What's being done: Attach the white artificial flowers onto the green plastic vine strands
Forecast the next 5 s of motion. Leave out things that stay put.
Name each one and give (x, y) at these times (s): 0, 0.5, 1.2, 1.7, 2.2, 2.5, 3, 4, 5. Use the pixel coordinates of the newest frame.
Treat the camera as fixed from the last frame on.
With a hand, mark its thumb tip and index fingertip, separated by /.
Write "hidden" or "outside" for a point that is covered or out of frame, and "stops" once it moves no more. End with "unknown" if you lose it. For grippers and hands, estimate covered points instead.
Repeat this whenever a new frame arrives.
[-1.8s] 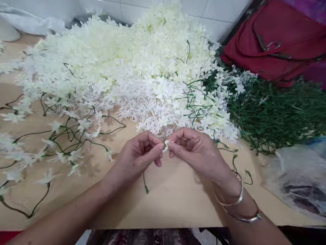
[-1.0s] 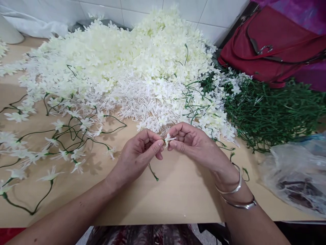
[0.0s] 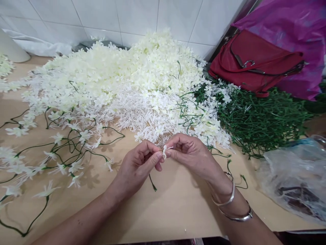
green plastic vine strand: (150, 177) (153, 193) (147, 180) stops
white artificial flower: (165, 152) (168, 165) (172, 169) stops
white artificial flower: hidden hidden (159, 149) (149, 144) (151, 139) (156, 141) (151, 139) (159, 142) (161, 139)
left hand: (162, 152)/(160, 157) (164, 166)/(173, 168) (161, 153)/(159, 144) (153, 142)/(147, 145) (152, 139)/(150, 140) (155, 142)/(154, 143) (152, 139)/(147, 141) (160, 146)/(160, 147) (159, 143)/(157, 140)
right hand: (164, 152)/(168, 150) (182, 129)/(180, 133) (164, 145)/(163, 146) (169, 142)/(165, 141) (172, 139)/(175, 141) (165, 146)/(161, 146) (170, 141)/(169, 137) (166, 143)/(164, 144) (165, 142)/(165, 144)

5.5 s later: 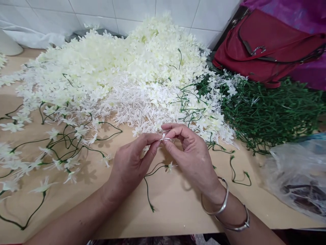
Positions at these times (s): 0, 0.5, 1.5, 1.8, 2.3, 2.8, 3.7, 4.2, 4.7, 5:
green plastic vine strand: (145, 178) (145, 178) (141, 182) (148, 167) (146, 169) (148, 164) (148, 170) (147, 169) (147, 173) (147, 175)
white artificial flower: (170, 167) (170, 167) (138, 203) (159, 184) (155, 189) (162, 176) (161, 185) (156, 183) (156, 185) (153, 187)
white artificial flower: (164, 137) (164, 137) (172, 133) (173, 139) (166, 142) (162, 143) (163, 149) (163, 142) (164, 146) (164, 149)
left hand: (156, 143)/(160, 141) (149, 146)/(155, 142) (169, 160)/(173, 160) (159, 143)/(160, 143) (160, 144)/(160, 145) (160, 142)/(158, 145) (162, 147)/(161, 150) (159, 143)/(158, 145) (159, 145)/(159, 148) (158, 148)/(160, 152)
right hand: (165, 140)/(166, 140) (170, 138)/(168, 143) (170, 135)/(176, 135) (172, 138)/(175, 136) (165, 142)/(168, 141) (159, 142)/(162, 142) (161, 148)/(165, 147) (164, 146)/(163, 137) (162, 145)/(166, 146) (161, 148)/(165, 148)

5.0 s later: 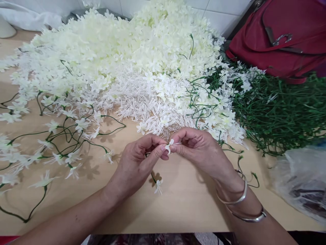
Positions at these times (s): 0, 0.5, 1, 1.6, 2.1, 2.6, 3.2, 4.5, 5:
green plastic vine strand: (152, 174) (145, 171) (69, 145) stops
white artificial flower: (158, 186) (140, 200) (101, 165) stops
white artificial flower: (170, 146) (144, 131) (52, 187) stops
white artificial flower: hidden hidden (155, 143) (133, 118) (165, 138) (167, 138) (165, 137) (175, 132) (190, 127)
left hand: (165, 146)/(166, 150) (143, 128)/(145, 134) (128, 111)/(145, 121) (129, 114)/(129, 117) (169, 137)/(165, 133) (170, 140)/(170, 131) (167, 140)/(163, 129) unknown
right hand: (168, 146)/(173, 147) (181, 141)/(181, 136) (159, 144)/(159, 143) (171, 144)/(176, 146) (187, 131)/(187, 135) (173, 139)/(176, 147) (169, 143)/(168, 131) (181, 132)/(180, 137) (191, 125)/(193, 127)

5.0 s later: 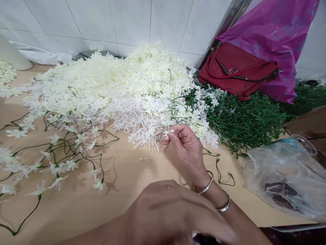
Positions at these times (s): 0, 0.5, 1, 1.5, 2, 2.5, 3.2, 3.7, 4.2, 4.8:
white artificial flower: (169, 134) (168, 132) (160, 137) (166, 134) (165, 134) (168, 133) (166, 132) (171, 129) (181, 123) (173, 128)
green plastic vine strand: hidden hidden hidden hidden hidden hidden hidden (170, 111) (174, 112) (144, 112)
left hand: (179, 208)/(195, 211) (89, 129)/(94, 131) (128, 136)/(129, 131) (146, 107)/(151, 104) (149, 128)/(147, 124) (152, 121)/(150, 124) (157, 134)/(157, 129) (154, 128)/(158, 124) (168, 114)/(170, 115) (139, 133)/(136, 132)
right hand: (169, 132)/(170, 134) (169, 132)/(170, 133) (163, 137)/(162, 139) (169, 133)/(169, 136) (168, 134)/(167, 137) (171, 131)/(171, 132) (167, 132)/(169, 131) (174, 129)/(175, 129) (184, 125)/(185, 125) (175, 131)/(177, 130)

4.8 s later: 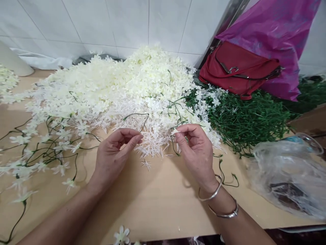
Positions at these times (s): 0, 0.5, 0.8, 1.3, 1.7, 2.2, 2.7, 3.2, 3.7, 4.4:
white artificial flower: (175, 131) (170, 135) (170, 135) (169, 135) (171, 134) (170, 134) (170, 133) (167, 138) (162, 143) (162, 146)
green plastic vine strand: (145, 116) (152, 128) (150, 135) (150, 135) (150, 135) (150, 135) (148, 133) (131, 140) (140, 145) (137, 174)
right hand: (177, 134)/(178, 133) (173, 136)/(174, 136) (173, 136)/(174, 136) (173, 137)/(173, 138) (174, 135)/(175, 136) (172, 136)/(173, 136) (171, 136)/(171, 137) (166, 138)/(167, 138) (161, 142)/(164, 142) (161, 146)/(164, 145)

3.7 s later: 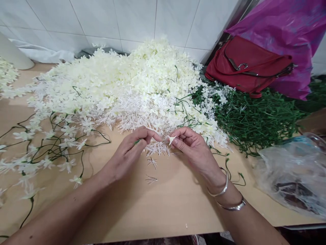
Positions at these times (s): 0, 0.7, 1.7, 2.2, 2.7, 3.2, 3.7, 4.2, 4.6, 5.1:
white artificial flower: (171, 140) (172, 144) (171, 150) (170, 148) (167, 147) stops
green plastic vine strand: (148, 142) (146, 171) (150, 172) (152, 172) (154, 169) (155, 166) (154, 169) (157, 168) stops
left hand: (144, 139)/(158, 141) (159, 143)/(164, 140) (163, 148)/(163, 161) (165, 149)/(164, 162) (162, 147)/(164, 160) (161, 142)/(162, 157) (163, 145)/(162, 160) (163, 145)/(163, 159) (161, 143)/(164, 156) (162, 146)/(160, 158)
right hand: (171, 139)/(172, 139) (172, 143)/(173, 142) (171, 150)/(170, 150) (170, 147)/(168, 147) (166, 145)/(167, 146) (164, 143)/(165, 143) (165, 147)/(167, 147) (165, 146)/(168, 145) (166, 145)/(166, 141) (165, 145)/(167, 145)

